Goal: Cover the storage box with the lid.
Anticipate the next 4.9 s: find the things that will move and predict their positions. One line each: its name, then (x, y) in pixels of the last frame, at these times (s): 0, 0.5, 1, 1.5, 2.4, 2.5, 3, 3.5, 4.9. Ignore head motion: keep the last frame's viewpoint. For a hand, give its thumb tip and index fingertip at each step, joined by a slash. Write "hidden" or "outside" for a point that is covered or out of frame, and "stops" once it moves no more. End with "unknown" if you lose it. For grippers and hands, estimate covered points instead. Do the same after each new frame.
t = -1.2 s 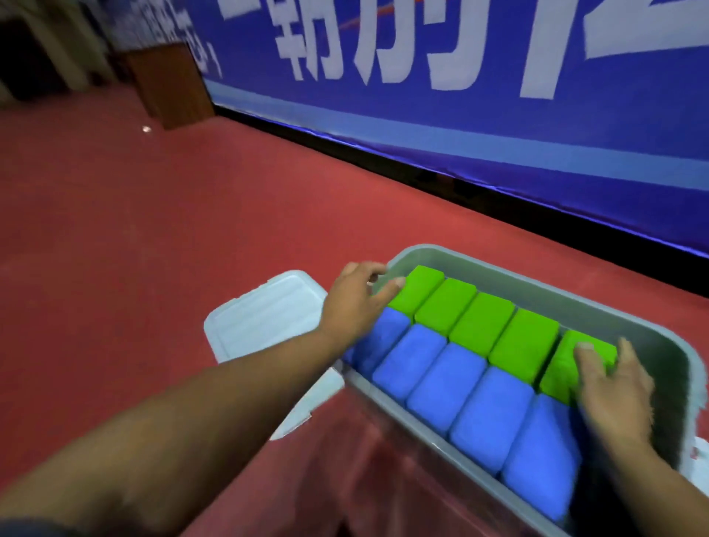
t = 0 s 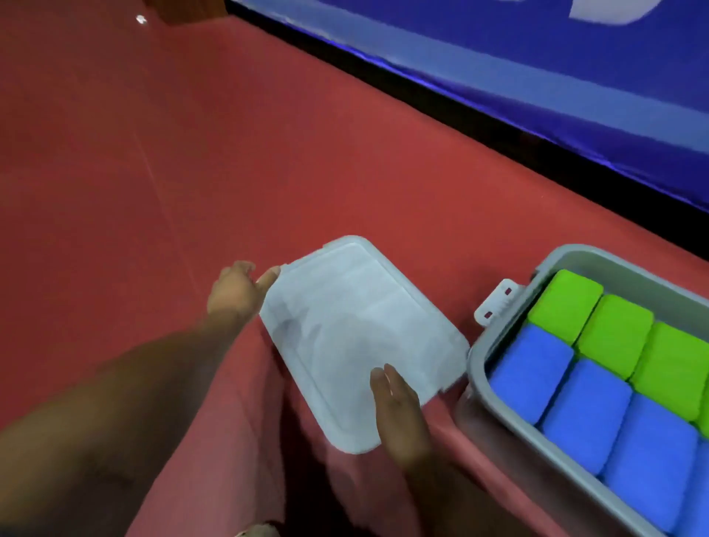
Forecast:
white plastic box lid: (360, 338) (345, 336) (340, 337) (332, 285) (350, 260) (348, 258) (369, 237) (377, 174) outside
left hand: (277, 266)/(250, 277) (289, 261)/(275, 266) (289, 258)/(272, 272) (258, 241)/(228, 249) (265, 238)/(246, 247) (264, 236)/(245, 247) (277, 205)/(252, 221) (252, 123)/(220, 144) (590, 321)/(524, 302)
right hand: (371, 369)/(380, 363) (389, 375)/(401, 372) (375, 351)/(399, 360) (387, 280)/(418, 283) (413, 237)/(449, 235) (412, 235)/(448, 232) (442, 211)/(484, 208) (497, 157)/(547, 156) outside

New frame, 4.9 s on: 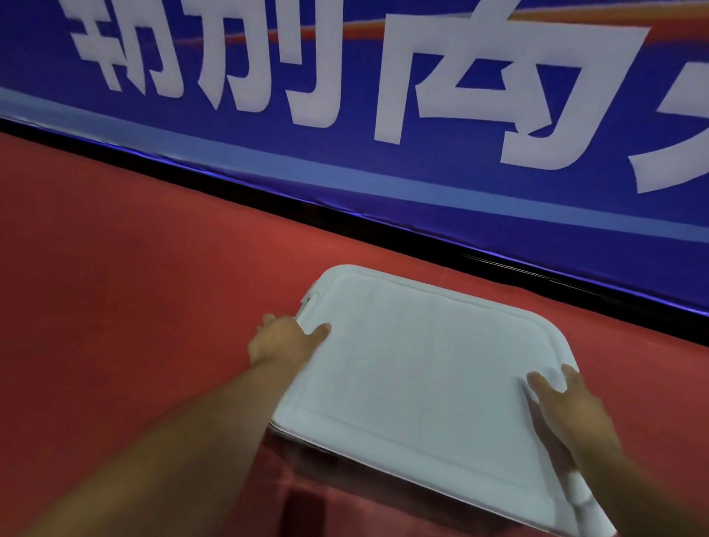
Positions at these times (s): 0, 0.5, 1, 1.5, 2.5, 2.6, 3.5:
white plastic box lid: (430, 387) (417, 386) (404, 378) (422, 385) (409, 381) (409, 381) (416, 386)
left hand: (326, 323)/(289, 327) (317, 326)/(279, 325) (317, 321)/(283, 341) (316, 319)/(276, 316) (311, 318)/(283, 320) (312, 318)/(285, 321) (310, 317)/(288, 313)
right hand: (533, 373)/(563, 366) (507, 368)/(538, 364) (505, 374)/(556, 362) (518, 376)/(541, 383) (522, 375)/(560, 373) (520, 375)/(561, 376) (526, 377)/(562, 371)

